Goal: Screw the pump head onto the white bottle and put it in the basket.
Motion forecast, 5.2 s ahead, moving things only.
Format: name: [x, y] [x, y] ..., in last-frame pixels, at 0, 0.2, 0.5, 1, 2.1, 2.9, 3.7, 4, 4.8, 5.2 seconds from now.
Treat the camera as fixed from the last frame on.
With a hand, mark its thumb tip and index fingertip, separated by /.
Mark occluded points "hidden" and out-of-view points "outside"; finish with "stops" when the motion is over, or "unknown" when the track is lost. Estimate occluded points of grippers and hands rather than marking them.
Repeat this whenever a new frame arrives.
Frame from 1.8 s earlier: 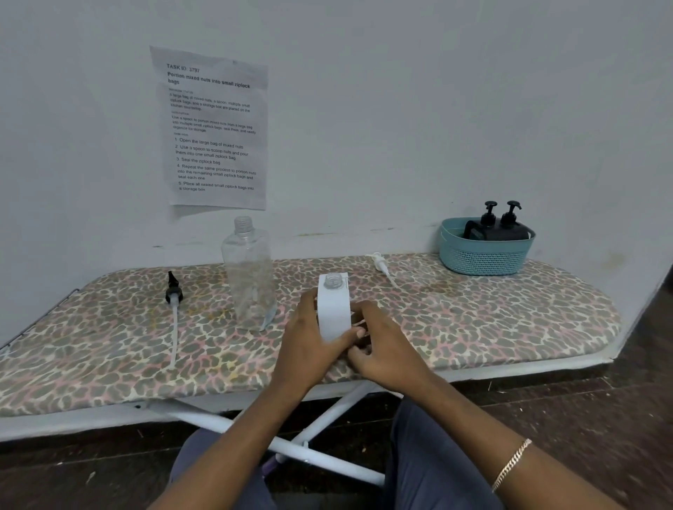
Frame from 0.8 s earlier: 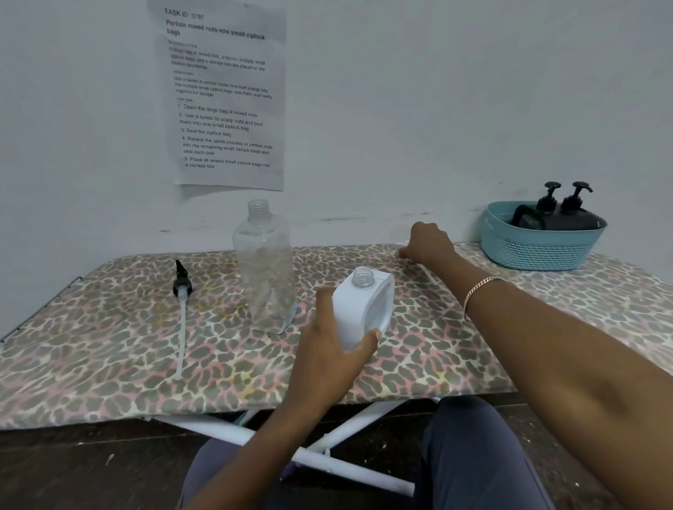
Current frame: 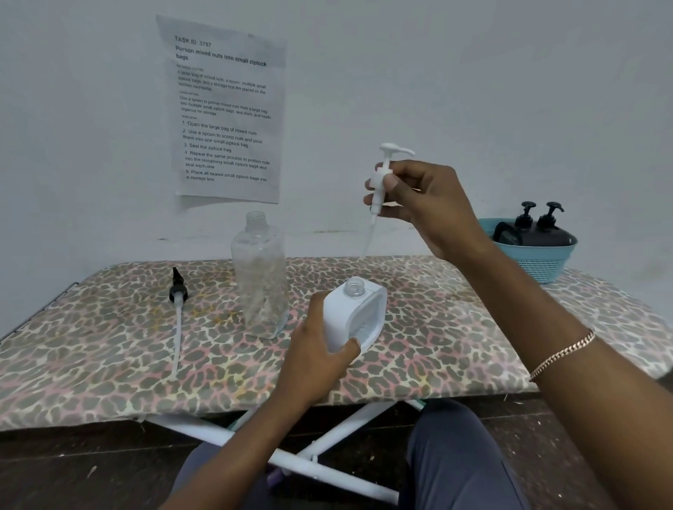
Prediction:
white pump head: [382, 181] [373, 197] [358, 228] [355, 276] stops
right hand: [388, 181]/[376, 183] [380, 197]/[368, 194] [364, 234]/[354, 225] [356, 286]/[350, 270] [355, 289]/[345, 270] [354, 290]/[346, 272] [354, 293]/[354, 278] [346, 294]/[356, 281] [345, 294]/[355, 282] [339, 291]/[366, 283]

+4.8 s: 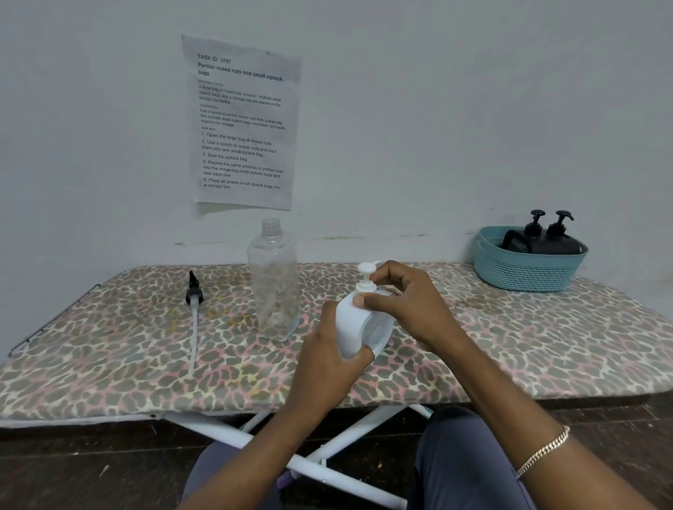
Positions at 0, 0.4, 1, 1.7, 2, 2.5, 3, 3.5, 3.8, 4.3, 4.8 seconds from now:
white square bottle: [364, 326] [362, 328] [363, 328] [361, 324] [393, 301] [487, 202] [519, 201] [507, 226] [506, 234] [503, 241] [509, 241]
white pump head: [367, 279] [367, 279] [366, 281] [365, 276] [397, 256] [507, 155] [532, 162] [517, 196] [513, 213] [509, 224] [511, 222]
left hand: [372, 344]/[354, 307] [371, 344]/[353, 308] [371, 344]/[352, 307] [366, 338]/[351, 300] [394, 311]/[380, 269] [471, 207]/[460, 172] [502, 199]/[487, 187] [491, 221]/[484, 210] [491, 236]/[483, 229] [487, 234]/[484, 235] [491, 243]/[477, 227]
right hand: [355, 298]/[365, 287] [349, 295]/[376, 288] [360, 304]/[359, 285] [355, 298]/[357, 270] [406, 294]/[392, 255] [507, 195]/[510, 184] [519, 187]/[555, 188] [499, 208]/[531, 218] [499, 224]/[523, 234] [497, 237]/[516, 245] [504, 241]/[515, 230]

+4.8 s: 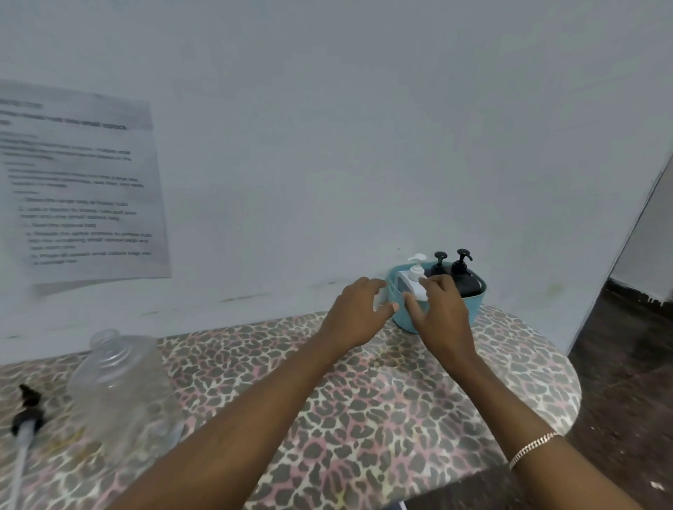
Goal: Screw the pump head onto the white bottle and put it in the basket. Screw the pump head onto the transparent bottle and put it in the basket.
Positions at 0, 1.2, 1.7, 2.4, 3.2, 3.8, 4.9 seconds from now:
transparent bottle: [126, 397] [126, 397] [126, 397] [126, 397] [126, 397] [126, 397] [151, 397]
black pump head with long tube: [27, 419] [27, 419] [24, 419] [34, 374] outside [37, 91] [127, 256]
left hand: [396, 301]/[382, 279] outside [15, 494]/outside [11, 491]/outside outside [75, 269]/[48, 279] [142, 357]/[110, 329]
right hand: [409, 295]/[419, 281] outside [11, 414]/[5, 410] [15, 400]/[19, 384] outside outside [82, 291]/[94, 274]

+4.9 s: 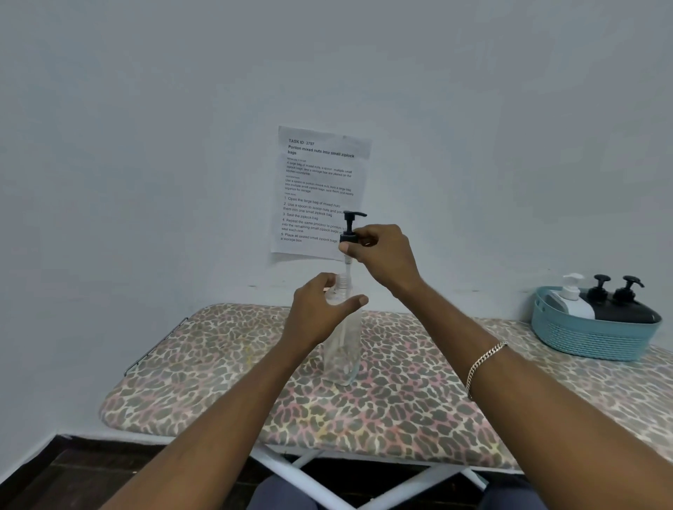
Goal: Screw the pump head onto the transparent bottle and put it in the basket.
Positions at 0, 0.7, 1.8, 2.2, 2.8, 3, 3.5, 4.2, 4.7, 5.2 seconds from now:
transparent bottle: [343, 336] [341, 338] [342, 338] [343, 339] [343, 340] [342, 339] [343, 338] [344, 339] [345, 337] [382, 321]
black pump head with long tube: [350, 234] [343, 263] [345, 269] [347, 269] [347, 272] [343, 271] [346, 270] [344, 271] [346, 269] [391, 261]
left hand: [365, 294]/[338, 278] [362, 305]/[344, 285] [363, 305]/[347, 290] [365, 306]/[345, 290] [365, 305]/[345, 293] [360, 304]/[345, 291] [360, 306]/[343, 295] [357, 307]/[339, 296] [362, 306]/[343, 289] [390, 300]/[374, 273]
right hand: [343, 245]/[346, 238] [340, 277]/[339, 265] [327, 291]/[351, 276] [347, 289]/[340, 276] [344, 290]/[343, 276] [324, 288]/[352, 279] [328, 288]/[350, 276] [327, 286]/[340, 268] [339, 286]/[342, 272] [394, 299]/[389, 262]

